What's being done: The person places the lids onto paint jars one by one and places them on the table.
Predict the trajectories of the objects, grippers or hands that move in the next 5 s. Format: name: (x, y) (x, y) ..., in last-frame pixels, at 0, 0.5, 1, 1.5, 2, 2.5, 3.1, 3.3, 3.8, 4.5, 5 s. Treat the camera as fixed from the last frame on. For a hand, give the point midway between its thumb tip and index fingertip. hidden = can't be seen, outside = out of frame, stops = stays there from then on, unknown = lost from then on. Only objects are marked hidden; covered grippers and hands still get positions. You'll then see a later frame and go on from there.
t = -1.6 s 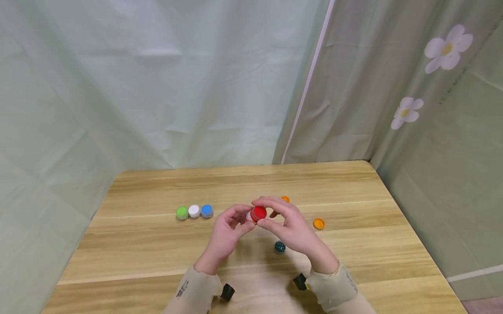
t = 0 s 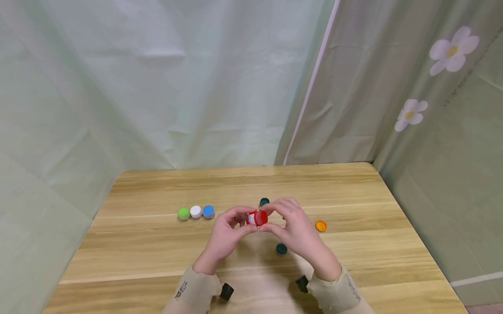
right hand: (251, 223) (258, 227) (257, 211) (253, 219) (252, 221) (253, 224) (252, 215) (251, 217) (250, 219) (251, 224) (247, 218)

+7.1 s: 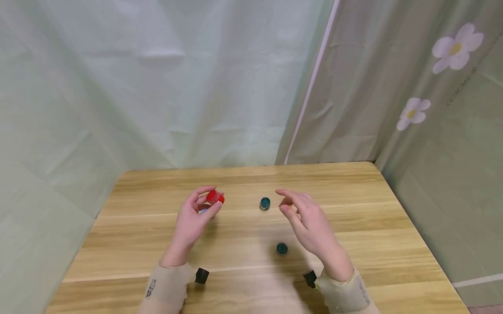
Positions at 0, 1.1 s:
red paint jar: (218, 199) (221, 211)
red jar lid: (212, 196) (222, 208)
left hand: (210, 197) (216, 210)
right hand: (269, 199) (285, 203)

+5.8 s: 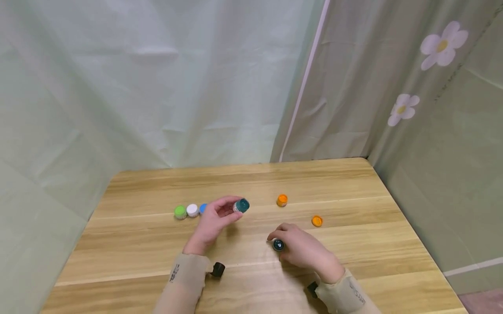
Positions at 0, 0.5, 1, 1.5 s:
teal jar lid: (278, 245) (279, 247) (277, 246) (276, 212)
right hand: (266, 250) (268, 254) (264, 249) (262, 214)

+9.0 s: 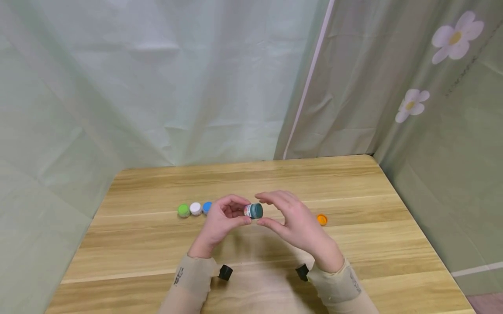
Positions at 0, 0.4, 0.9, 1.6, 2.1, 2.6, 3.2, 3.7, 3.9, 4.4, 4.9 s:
teal paint jar: (250, 210) (249, 210) (250, 211) (255, 215) (249, 209) (249, 208) (251, 207) (250, 206) (249, 206) (248, 206) (243, 201)
teal jar lid: (257, 210) (256, 210) (257, 211) (262, 212) (256, 209) (257, 208) (257, 207) (258, 206) (256, 205) (255, 204) (246, 198)
left hand: (242, 213) (242, 213) (243, 213) (247, 217) (243, 212) (243, 211) (245, 210) (243, 209) (243, 209) (242, 208) (237, 202)

